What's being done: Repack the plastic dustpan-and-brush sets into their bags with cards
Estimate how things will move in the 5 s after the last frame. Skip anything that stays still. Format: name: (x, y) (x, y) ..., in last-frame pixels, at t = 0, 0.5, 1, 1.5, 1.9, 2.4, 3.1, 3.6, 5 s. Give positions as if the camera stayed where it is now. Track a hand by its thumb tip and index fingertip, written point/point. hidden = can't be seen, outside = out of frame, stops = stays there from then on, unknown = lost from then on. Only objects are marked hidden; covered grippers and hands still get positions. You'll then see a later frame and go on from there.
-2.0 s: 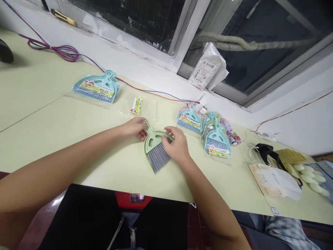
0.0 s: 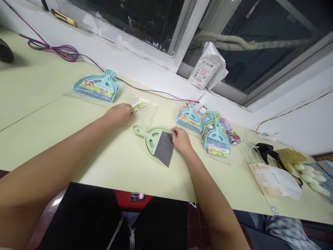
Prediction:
green dustpan-and-brush set: (158, 143) (182, 131) (185, 126) (183, 125) (178, 129) (176, 129) (171, 132) (168, 130) (162, 132)
colorful printed label card: (138, 106) (140, 108) (167, 138) (168, 143) stops
clear plastic bag: (143, 110) (143, 110) (143, 110) (140, 110) (137, 109) (137, 108) (145, 109) (149, 111) (149, 122)
left hand: (134, 114)/(133, 116) (141, 107)/(141, 107) (164, 152)/(171, 145) (145, 113)/(146, 110) (150, 125)/(150, 122) (147, 122)/(143, 122) (144, 120)/(150, 120) (151, 129)/(158, 126) (146, 110)/(147, 114)
right hand: (174, 132)/(170, 132) (194, 120)/(195, 122) (200, 121)/(202, 121) (197, 122)/(196, 124) (194, 122)/(194, 124) (193, 122)/(192, 123) (189, 121)/(188, 126) (188, 122)/(186, 125) (182, 121)/(180, 124)

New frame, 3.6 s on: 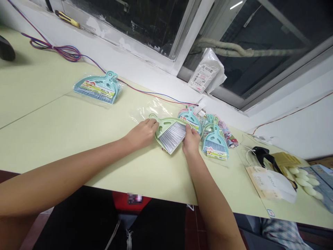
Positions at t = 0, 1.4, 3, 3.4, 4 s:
green dustpan-and-brush set: (168, 133) (161, 134) hidden (144, 117) (139, 119)
clear plastic bag: (151, 114) (150, 124) (151, 122) (146, 120) (142, 122)
left hand: (151, 131)/(158, 128) (147, 112)/(147, 116) unknown
right hand: (188, 124)/(185, 128) (182, 123)/(180, 127) (161, 136)/(161, 139) (168, 135)/(168, 138) (169, 142)/(175, 138)

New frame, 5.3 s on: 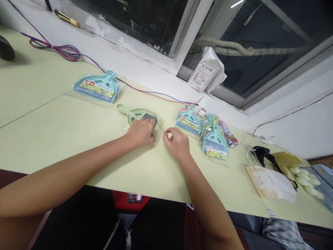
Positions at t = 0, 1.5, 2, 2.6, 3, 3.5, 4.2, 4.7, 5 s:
left hand: (151, 134)/(151, 128) (149, 132)/(151, 124) (149, 131)/(150, 126) (144, 132)/(148, 127) (145, 129)/(149, 125) (147, 127)/(152, 127) (147, 128)/(149, 127) stops
right hand: (167, 134)/(166, 134) (164, 134)/(163, 135) (164, 135)/(163, 135) (163, 135)/(162, 136) (162, 136)/(161, 136) (162, 137)/(161, 138) (165, 135)/(163, 136) (160, 135)/(157, 136) (155, 137)/(151, 135)

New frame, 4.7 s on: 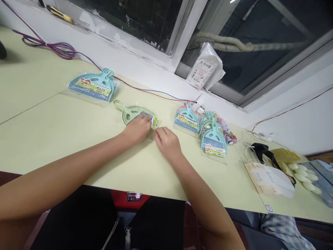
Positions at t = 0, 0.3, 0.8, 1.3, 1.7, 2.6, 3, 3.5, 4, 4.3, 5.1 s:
colorful printed label card: (155, 123) (153, 123) (149, 118) (146, 116) (147, 116) (144, 119) (143, 119) (149, 120) stops
left hand: (144, 126)/(147, 128) (145, 129)/(148, 130) (142, 130)/(148, 131) (139, 129)/(144, 130) (140, 129)/(146, 129) (120, 104)/(119, 100) (119, 104)/(119, 100) (119, 105)/(119, 100) (119, 105)/(119, 100) (119, 105)/(119, 100) (147, 122)/(143, 119)
right hand: (157, 133)/(155, 134) (153, 135)/(149, 134) (150, 132)/(145, 131) (149, 131)/(142, 128) (149, 132)/(143, 128) (144, 131)/(143, 130) (145, 131)/(145, 133) (156, 130)/(155, 130) (159, 129)/(155, 127) (157, 128)/(152, 127) (157, 129)/(152, 128)

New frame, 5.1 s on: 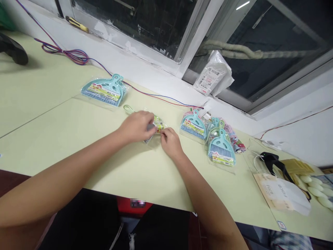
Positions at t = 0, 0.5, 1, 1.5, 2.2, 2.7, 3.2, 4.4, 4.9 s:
colorful printed label card: (159, 125) (158, 125) (158, 124) (151, 121) (149, 126) stops
left hand: (155, 128)/(152, 125) (155, 136)/(150, 133) (153, 135)/(151, 134) (153, 135)/(151, 137) (131, 112)/(131, 105) (131, 112)/(132, 108) (131, 113)/(131, 108) (132, 115)/(132, 113) (133, 115)/(132, 112)
right hand: (164, 135)/(159, 133) (164, 135)/(159, 134) (165, 134)/(160, 132) (156, 135)/(151, 134) (149, 137)/(147, 136) (151, 137)/(149, 136) (154, 136)/(154, 135) (152, 139)/(153, 137) (152, 139)/(152, 130)

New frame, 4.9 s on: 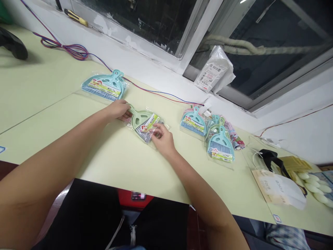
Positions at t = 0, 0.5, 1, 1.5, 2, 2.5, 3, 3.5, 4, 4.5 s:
green dustpan-and-brush set: (144, 124) (145, 124) (145, 124) (146, 123) (145, 124) (148, 125) (153, 130) (156, 133) stops
colorful printed label card: (150, 124) (150, 124) (150, 124) (150, 125) (150, 125) (153, 126) (158, 130) (162, 132) stops
clear plastic bag: (147, 126) (147, 126) (148, 126) (148, 126) (148, 126) (150, 128) (155, 132) (158, 135) stops
left hand: (134, 111)/(132, 108) (134, 111)/(133, 109) (133, 112)/(132, 109) (134, 111)/(132, 109) (133, 112)/(132, 109) (135, 114)/(135, 112) (138, 126)/(142, 121) (142, 134)/(146, 122) (140, 137)/(147, 119) (141, 136)/(147, 119)
right hand: (152, 135)/(152, 126) (153, 134)/(151, 126) (153, 134)/(150, 124) (153, 134)/(152, 124) (153, 129)/(157, 124) (157, 128)/(165, 124) (161, 132)/(167, 127) (165, 132)/(169, 129) (164, 133)/(168, 131) (165, 134)/(167, 133)

